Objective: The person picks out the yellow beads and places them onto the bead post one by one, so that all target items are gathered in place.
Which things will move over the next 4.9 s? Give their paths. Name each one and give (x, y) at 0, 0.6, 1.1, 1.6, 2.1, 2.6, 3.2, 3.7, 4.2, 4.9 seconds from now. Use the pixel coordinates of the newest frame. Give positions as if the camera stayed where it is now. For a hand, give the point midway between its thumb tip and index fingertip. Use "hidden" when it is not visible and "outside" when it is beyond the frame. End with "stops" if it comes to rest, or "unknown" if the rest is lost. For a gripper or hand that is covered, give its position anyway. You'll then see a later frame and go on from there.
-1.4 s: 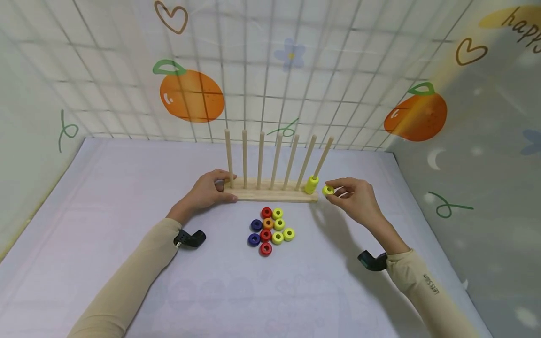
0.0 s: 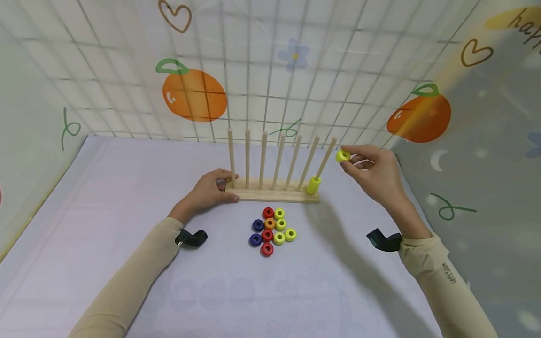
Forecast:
yellow bead: (343, 157) (344, 140) (339, 136) (327, 154) (318, 176) stops
right hand: (341, 156) (342, 139) (336, 136) (334, 139) (339, 144) (344, 163) (333, 194) (319, 214) (304, 226) (290, 235)

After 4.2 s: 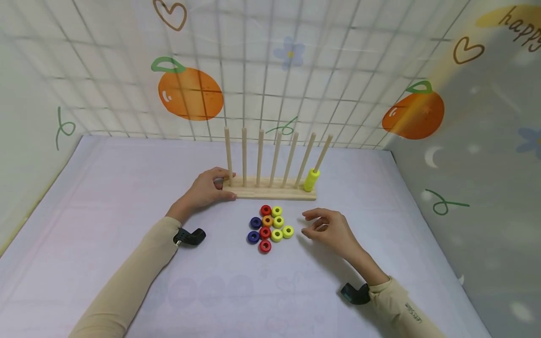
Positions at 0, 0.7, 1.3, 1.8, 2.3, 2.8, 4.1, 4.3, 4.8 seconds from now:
yellow bead: (287, 231) (287, 231) (288, 231) (294, 230) (305, 226) (317, 217) (334, 176) (336, 170) (338, 150)
right hand: (301, 223) (287, 232) (285, 232) (290, 230) (303, 226) (314, 217) (331, 176) (332, 171) (335, 150)

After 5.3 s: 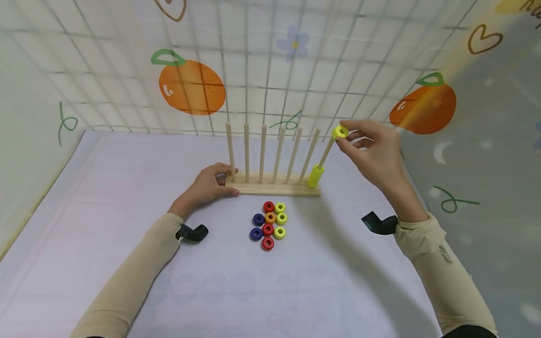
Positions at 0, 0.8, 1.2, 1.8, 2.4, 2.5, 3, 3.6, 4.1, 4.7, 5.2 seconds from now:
yellow bead: (340, 132) (336, 132) (321, 165) stops
right hand: (337, 132) (332, 132) (336, 135) (347, 160) (329, 193) (325, 197) (309, 215) (294, 229) (283, 236) (277, 234) (277, 234)

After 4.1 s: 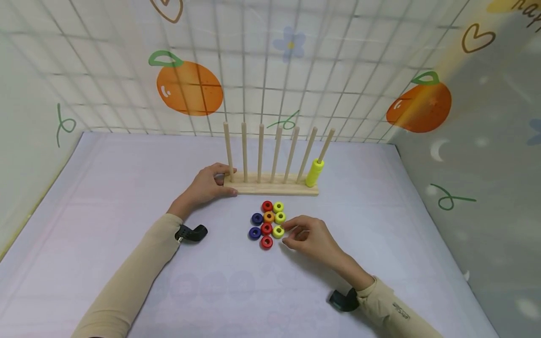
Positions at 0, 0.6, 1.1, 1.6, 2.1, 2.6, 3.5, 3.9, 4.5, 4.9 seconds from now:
yellow bead: (278, 232) (279, 232) (278, 232) (281, 233) (290, 230) (300, 225) (319, 202) (324, 192) (332, 172) (337, 154)
right hand: (282, 234) (276, 233) (275, 232) (278, 233) (288, 231) (298, 225) (317, 203) (322, 194) (329, 173) (334, 154)

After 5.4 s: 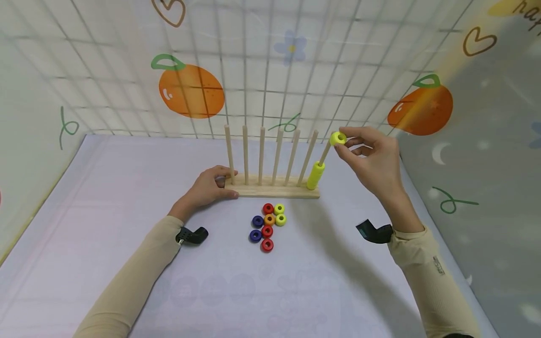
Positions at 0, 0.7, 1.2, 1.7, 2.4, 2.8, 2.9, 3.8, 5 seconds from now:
yellow bead: (338, 139) (336, 131) (336, 132) (322, 161) stops
right hand: (338, 140) (335, 132) (334, 132) (332, 138) (333, 159) (327, 178) (324, 185) (295, 213) (277, 222)

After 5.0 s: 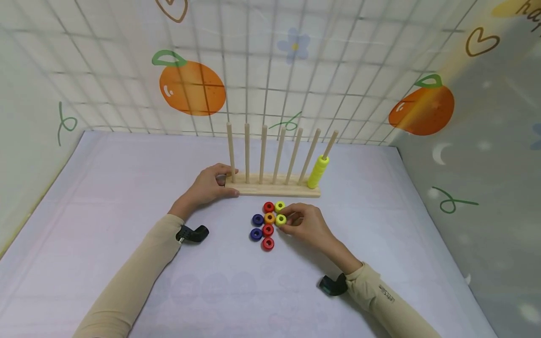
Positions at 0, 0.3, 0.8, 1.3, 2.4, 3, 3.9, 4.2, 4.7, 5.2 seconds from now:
yellow bead: (281, 220) (281, 220) (284, 221) (293, 218) (320, 201) (327, 191) (342, 161) (342, 153) (343, 139) (343, 132)
right hand: (278, 221) (277, 221) (281, 221) (290, 220) (316, 201) (325, 190) (339, 161) (339, 154) (341, 139) (340, 132)

